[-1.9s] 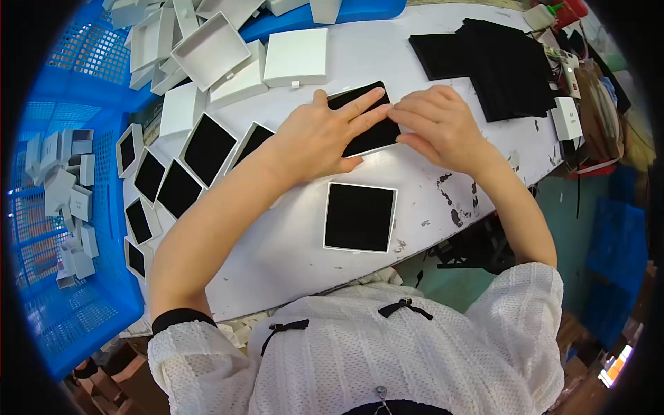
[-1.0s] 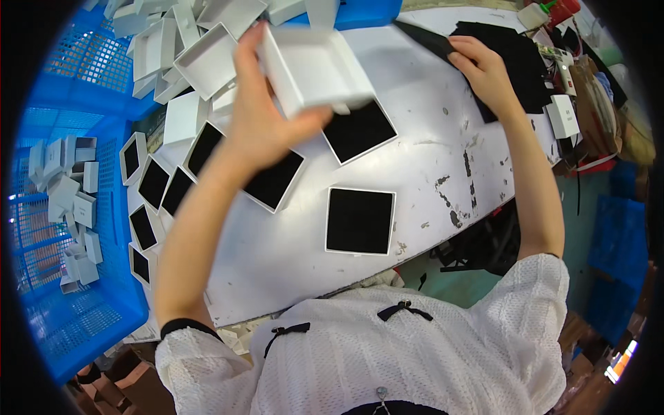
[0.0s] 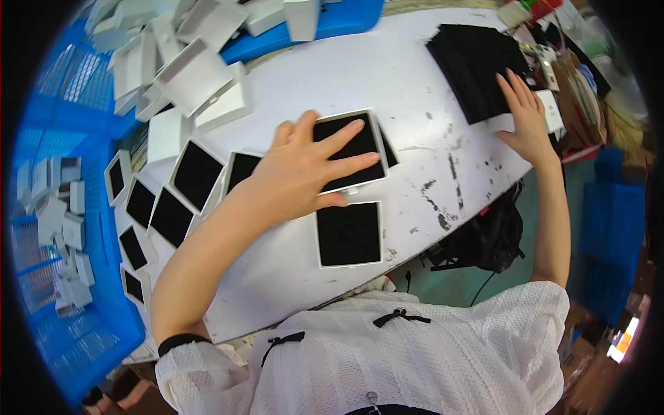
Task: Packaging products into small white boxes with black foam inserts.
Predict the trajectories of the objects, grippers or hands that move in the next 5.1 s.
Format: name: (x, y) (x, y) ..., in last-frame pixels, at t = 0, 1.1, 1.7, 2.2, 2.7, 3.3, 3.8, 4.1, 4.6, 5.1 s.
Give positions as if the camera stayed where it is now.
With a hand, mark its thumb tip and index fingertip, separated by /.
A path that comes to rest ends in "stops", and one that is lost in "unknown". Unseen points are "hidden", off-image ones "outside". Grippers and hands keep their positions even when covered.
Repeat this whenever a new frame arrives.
white box tray: (194, 77) (262, 186) (263, 178) (258, 190) stops
black foam insert: hidden (277, 139) (265, 177) (258, 190) stops
white box tray: (226, 101) (226, 101) (226, 101) (226, 101) (212, 80) (206, 125) (243, 101) (239, 99) (229, 105) (229, 105)
black foam insert: hidden hidden hidden hidden (408, 3) (212, 119) (253, 99) (252, 97) (250, 91) (250, 91)
white box tray: (168, 135) (168, 135) (168, 135) (168, 135) (168, 135) (168, 135) (168, 135) (168, 135) (175, 136) (207, 150)
black foam insert: hidden hidden hidden hidden hidden hidden (336, 68) (341, 66) (340, 64) (207, 148)
left hand: (335, 201)/(368, 159) (266, 218)/(213, 154) (287, 214)/(259, 154) (232, 167)/(235, 150) (230, 118)/(191, 41) (250, 168)/(181, 90) (273, 132)/(266, 67) (278, 128)/(287, 87) (174, 157)/(195, 96) (247, 182)/(178, 113)
right hand: (494, 123)/(488, 74) (345, 122)/(336, 106) (323, 208)/(289, 171) (417, 45)/(419, 17) (444, 40)/(437, 19) (318, 101)/(258, 85) (354, 95)/(330, 66) (373, 80)/(342, 59) (364, 82)/(340, 62) (257, 182)/(246, 175)

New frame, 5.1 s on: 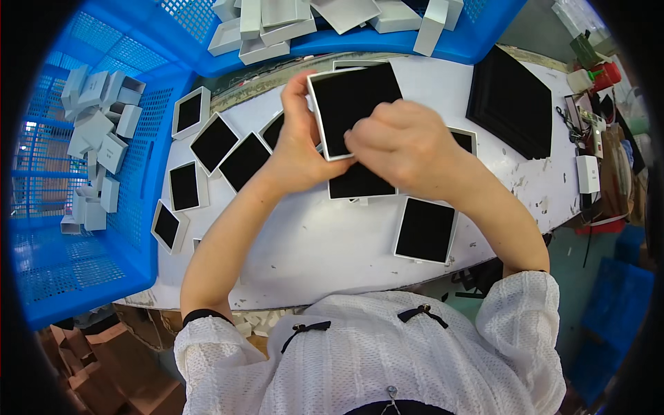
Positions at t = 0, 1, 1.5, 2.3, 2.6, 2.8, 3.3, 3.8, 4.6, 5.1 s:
white box tray: (356, 108) (331, 89) stops
black foam insert: (356, 106) (328, 95) stops
white box tray: hidden (278, 0) (349, 67) (362, 131) (363, 133) (349, 144) stops
black foam insert: hidden hidden (507, 106) (362, 131) (364, 133) (349, 144) stops
white box tray: hidden hidden (303, 28) (303, 28) (303, 28) (303, 28) (305, 26) (386, 119) (383, 120) (516, 178)
black foam insert: hidden hidden hidden hidden hidden hidden (502, 103) (427, 104) (380, 121) (516, 177)
left hand: (355, 156)/(316, 66) (312, 11)/outside (312, 115)/(317, 103) (357, 186)/(364, 107) (351, 188)/(377, 158) (334, 138)/(348, 94) (305, 58)/(276, 32) (362, 166)/(354, 78) (373, 169)/(393, 123) (355, 44)/(353, 29)
right hand: (377, 156)/(371, 146) (507, 126)/(509, 94) (517, 115)/(507, 107) (388, 191)/(378, 143) (487, 114)/(495, 84) (496, 118)/(501, 97) (518, 116)/(506, 111) (468, 131)/(459, 118) (408, 183)/(408, 146) (500, 88)/(505, 78)

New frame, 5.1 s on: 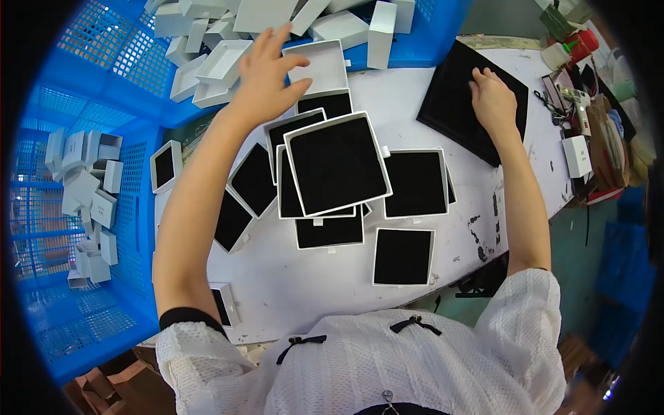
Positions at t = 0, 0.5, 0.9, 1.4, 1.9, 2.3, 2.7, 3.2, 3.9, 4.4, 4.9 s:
white box tray: (316, 68) (331, 62) (365, 99) (351, 109) (334, 97) stops
black foam insert: (472, 99) (466, 48) (370, 105) (349, 111) (310, 103) stops
white box tray: (224, 61) (224, 61) (224, 61) (224, 61) (224, 61) (222, 64) (312, 97) (340, 160) (331, 194) stops
black foam insert: hidden hidden hidden hidden hidden (466, 93) (378, 73) (339, 161) (324, 189) stops
white box tray: hidden hidden hidden (209, 83) (209, 83) (209, 83) (209, 83) (209, 83) (209, 83) (239, 58) (336, 121)
black foam insert: hidden hidden hidden hidden hidden hidden hidden hidden (466, 100) (458, 99) (339, 117)
left hand: (305, 75)/(301, 58) (311, 99)/(290, 29) (346, 156)/(350, 24) (328, 164)/(338, 82) (331, 153)/(335, 135) (249, 83)/(224, 73) (326, 151)/(276, 38) (332, 211)/(336, 123) (257, 114)/(253, 91) (252, 82)/(220, 72) (321, 177)/(285, 44)
right hand: (471, 84)/(475, 72) (493, 91)/(491, 72) (395, 167)/(390, 151) (396, 179)/(396, 122) (475, 101)/(482, 77) (482, 97)/(477, 89) (405, 133)/(389, 110) (374, 209)/(372, 141) (470, 149)/(468, 109) (467, 117)/(466, 118) (384, 166)/(352, 148)

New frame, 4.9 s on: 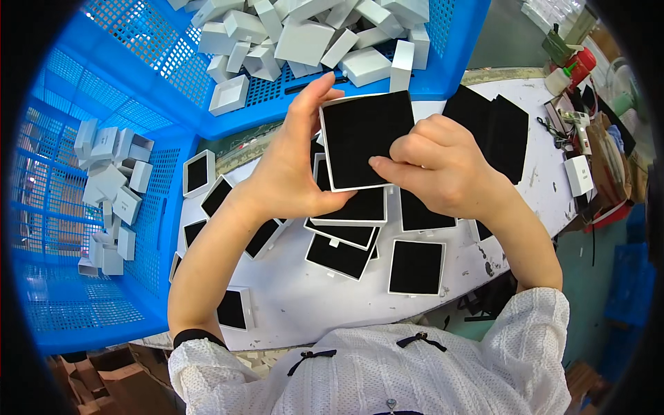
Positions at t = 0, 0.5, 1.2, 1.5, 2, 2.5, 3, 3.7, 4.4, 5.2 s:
white box tray: (365, 141) (353, 151) (353, 172) (353, 172) (353, 172) (353, 172) (353, 172) (353, 172) (353, 172) hidden
black foam insert: (367, 139) (353, 152) (347, 165) (347, 165) (347, 165) hidden hidden hidden hidden hidden
white box tray: (228, 94) (228, 94) (228, 96) (250, 103) (259, 107) (329, 168) (310, 200) (332, 156) (332, 156) hidden
black foam insert: hidden hidden (464, 120) (466, 119) (448, 62) (329, 165) (304, 207) hidden hidden hidden
white tray with black foam: (234, 308) (234, 308) (234, 308) (234, 308) (234, 308) (234, 308) (234, 308) (232, 304) (208, 238) (208, 238)
blue plastic crate: (102, 218) (102, 218) (102, 218) (102, 218) (102, 218) (102, 218) (102, 218) (102, 218) (102, 218) (110, 259)
left hand: (349, 188)/(329, 77) (333, 204)/(342, 132) (248, 103)/(228, 105) (260, 121)/(248, 125) (258, 149)/(237, 100) (306, 213)/(283, 96) (283, 255)/(283, 194) (253, 315)/(205, 293) (186, 258)/(161, 255) (139, 329)/(136, 328)
right hand: (402, 180)/(378, 163) (397, 217)/(396, 167) (464, 160)/(464, 140) (475, 156)/(472, 155) (475, 109)/(473, 82) (370, 226)/(356, 212) (361, 260)/(347, 216) (334, 287)/(329, 278) (307, 261)/(280, 246) (332, 265)/(299, 252)

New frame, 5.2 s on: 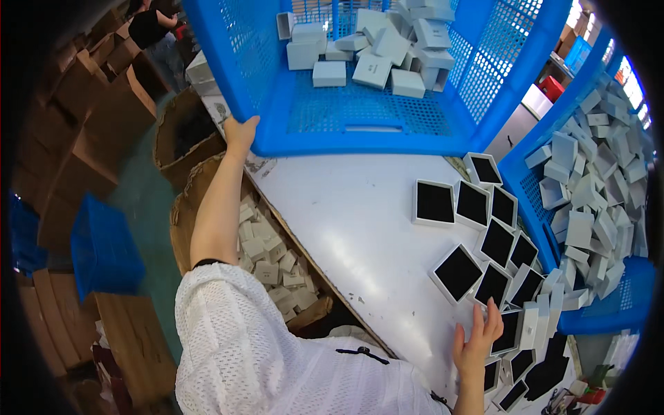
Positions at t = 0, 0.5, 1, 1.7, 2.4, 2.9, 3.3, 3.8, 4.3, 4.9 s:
white box tray: (456, 273) (456, 273) (456, 273) (456, 273) (456, 273) (423, 279) (398, 315) hidden hidden hidden
black foam insert: (456, 273) (456, 273) (456, 273) (456, 273) (456, 273) (423, 279) (398, 315) hidden hidden hidden
white tray with black foam: (492, 287) (492, 287) (492, 287) (492, 287) (492, 287) (492, 287) (492, 287) (492, 287) (447, 292) (414, 296)
blue plastic crate: (363, 73) (352, 95) (304, 108) stops
white printed box sleeve: (302, 55) (302, 55) (288, 88) (364, 157) (365, 295) (373, 295) (369, 296) (380, 326) hidden hidden
white printed box sleeve: hidden hidden hidden (389, 201) (389, 201) (389, 201) (389, 201) (389, 201) (384, 194) (383, 270)
left hand: (257, 116)/(252, 110) (248, 175)/(229, 161) (277, 74)/(256, 91) (373, 127)/(370, 132) (372, 272)/(384, 235) (360, 319)/(387, 283) (357, 315)/(392, 285) (372, 339)/(397, 317) (379, 204)/(361, 153) (363, 296)/(396, 261)
right hand: (463, 329)/(476, 307) (452, 309)/(464, 281) (394, 299)/(407, 272) (392, 299)/(401, 272) (438, 313)/(453, 300) (414, 298)/(451, 265) (394, 332)/(421, 293) (363, 337)/(405, 303) (421, 308)/(438, 306) (398, 313)/(429, 286)

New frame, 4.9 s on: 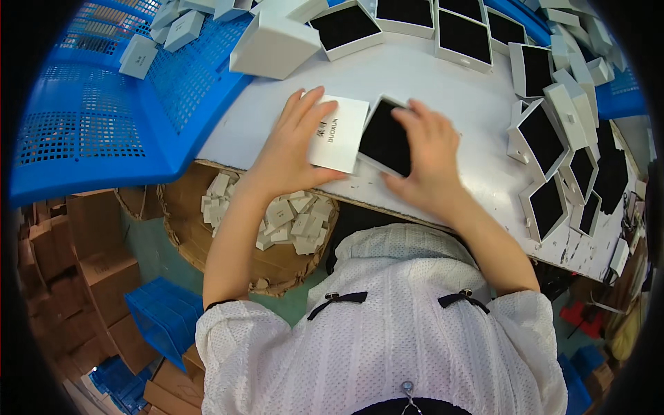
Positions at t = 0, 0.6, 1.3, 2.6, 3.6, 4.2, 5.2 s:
white tray with black foam: (389, 137) (425, 176) hidden hidden hidden hidden hidden
white tray with black foam: (464, 38) (464, 38) (464, 38) (464, 38) (445, 120) (395, 158) hidden
white printed box sleeve: (336, 133) (373, 172) hidden hidden hidden hidden hidden
white printed box sleeve: (273, 47) (273, 47) (320, 107) (357, 183) hidden hidden hidden
white printed box sleeve: hidden (294, 7) (294, 7) (294, 7) (325, 115) (351, 126) (288, 192)
left hand: (336, 175)/(337, 113) (373, 211)/(392, 160) (293, 93)/(343, 69) (346, 220)/(345, 147) (297, 156)/(294, 131) (345, 158)/(360, 100) (285, 228)/(288, 150)
right hand: (390, 170)/(398, 115) (396, 211)/(409, 143) (452, 177)/(448, 169) (342, 187)/(344, 129) (410, 150)/(432, 125) (394, 200)/(393, 159) (336, 133)/(327, 81)

